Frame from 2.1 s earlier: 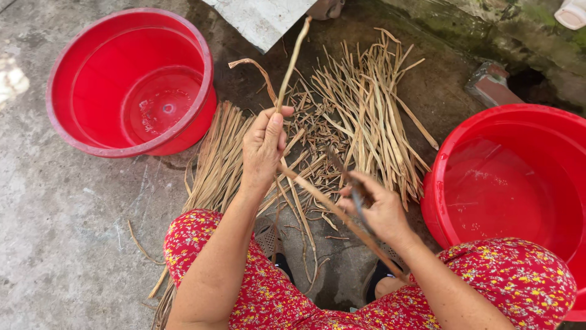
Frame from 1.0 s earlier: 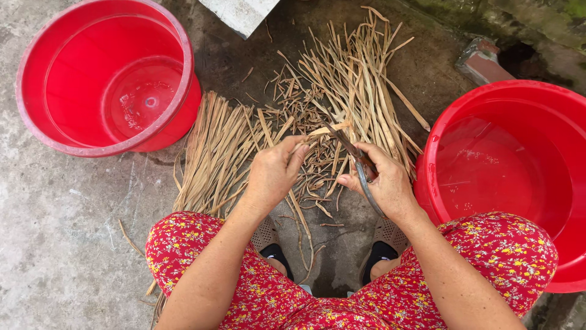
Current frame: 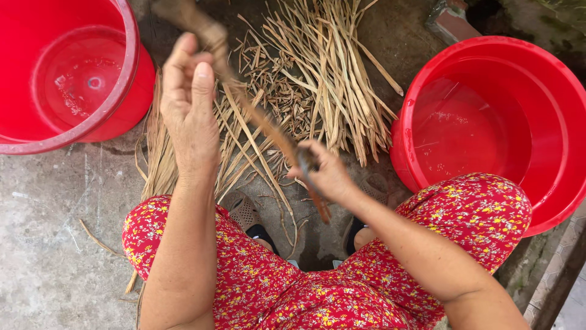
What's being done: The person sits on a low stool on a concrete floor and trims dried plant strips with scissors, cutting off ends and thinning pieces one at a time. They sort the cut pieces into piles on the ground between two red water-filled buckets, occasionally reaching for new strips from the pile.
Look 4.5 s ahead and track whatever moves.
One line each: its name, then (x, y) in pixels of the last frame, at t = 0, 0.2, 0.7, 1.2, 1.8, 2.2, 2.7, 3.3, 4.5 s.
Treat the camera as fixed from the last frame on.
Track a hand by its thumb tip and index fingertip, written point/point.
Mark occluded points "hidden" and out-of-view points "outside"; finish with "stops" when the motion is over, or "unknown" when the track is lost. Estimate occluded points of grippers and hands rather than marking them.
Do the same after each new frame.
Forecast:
metal scissors: (303, 161) (345, 97) (272, 158) (252, 157) (278, 170) (283, 206) (330, 146) (317, 133) (315, 146)
dried plant strip: (261, 119) (334, 86) hidden hidden hidden hidden hidden hidden hidden
wide dried plant strip: (259, 156) (259, 156) (259, 156) (171, 107) (98, 87) (133, 172) (157, 241) (267, 211) (263, 254)
left hand: (197, 67)/(187, 41) (164, 66)/(146, 39) (89, 87)/(94, 76) (87, 106)/(90, 91) (219, 84)/(212, 71) (210, 67)/(228, 55) (242, 102)/(253, 69) (293, 120)/(307, 92) (291, 131)/(308, 110)
right hand: (290, 174)/(296, 152) (331, 105)/(343, 84) (268, 160)/(267, 144) (247, 167)/(254, 148) (281, 187)/(280, 163) (292, 220)/(288, 195) (317, 186)/(335, 131) (305, 170)/(326, 121) (311, 175)/(323, 135)

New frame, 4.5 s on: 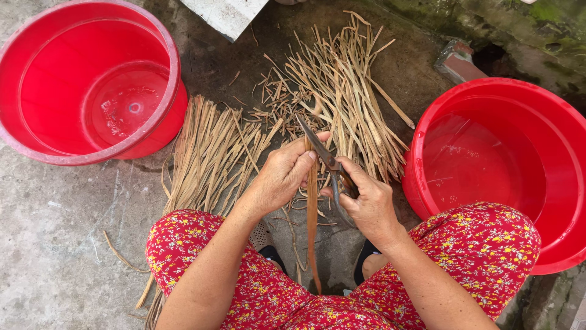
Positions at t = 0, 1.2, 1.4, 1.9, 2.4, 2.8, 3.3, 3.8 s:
metal scissors: (331, 167) (346, 189) (316, 213) (317, 214) (359, 144) (345, 135) (264, 182) (261, 178)
wide dried plant strip: (312, 197) (299, 171) (274, 167) (270, 178) (322, 91) (331, 119) hidden hidden
dried plant strip with curled tip: (251, 160) (251, 160) (251, 160) (251, 160) (251, 160) (251, 160) (200, 140) (169, 123)
left hand: (311, 152)/(326, 135) (276, 120)/(283, 108) (246, 106)/(254, 92) (233, 109)/(245, 105) (204, 108)/(192, 86) (183, 108)/(176, 89) (156, 120)/(156, 104) (157, 118)/(160, 106)
right hand: (327, 194)/(338, 157) (335, 218)/(330, 202) (309, 235)/(309, 226) (313, 233)/(314, 222) (354, 153)/(356, 135) (340, 139)/(341, 127) (262, 188)/(265, 171) (249, 186)/(256, 168)

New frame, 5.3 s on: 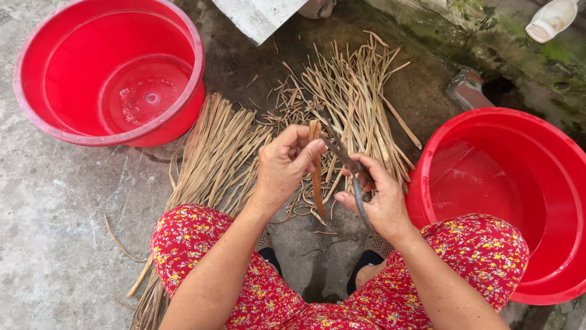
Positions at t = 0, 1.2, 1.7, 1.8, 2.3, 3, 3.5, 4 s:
metal scissors: (352, 167) (347, 164) (347, 176) (381, 161) (344, 195) (340, 228) (342, 172) (333, 175)
dried plant strip with curled tip: (316, 170) (329, 176) (339, 157) (376, 155) (308, 178) (276, 188) (284, 203) (289, 209)
left hand: (321, 142)/(321, 138) (328, 146)/(325, 150) (326, 145)/(329, 138) (324, 144)/(329, 142) (299, 128)/(305, 121) (266, 118)/(278, 114) (310, 168)/(319, 168) (304, 158)/(317, 161)
right hand: (338, 196)/(354, 157) (332, 187)/(351, 157) (332, 180)/(339, 158) (354, 168)/(364, 149) (332, 218)/(326, 200) (325, 238)/(317, 217) (334, 191)/(329, 170) (314, 197)/(319, 172)

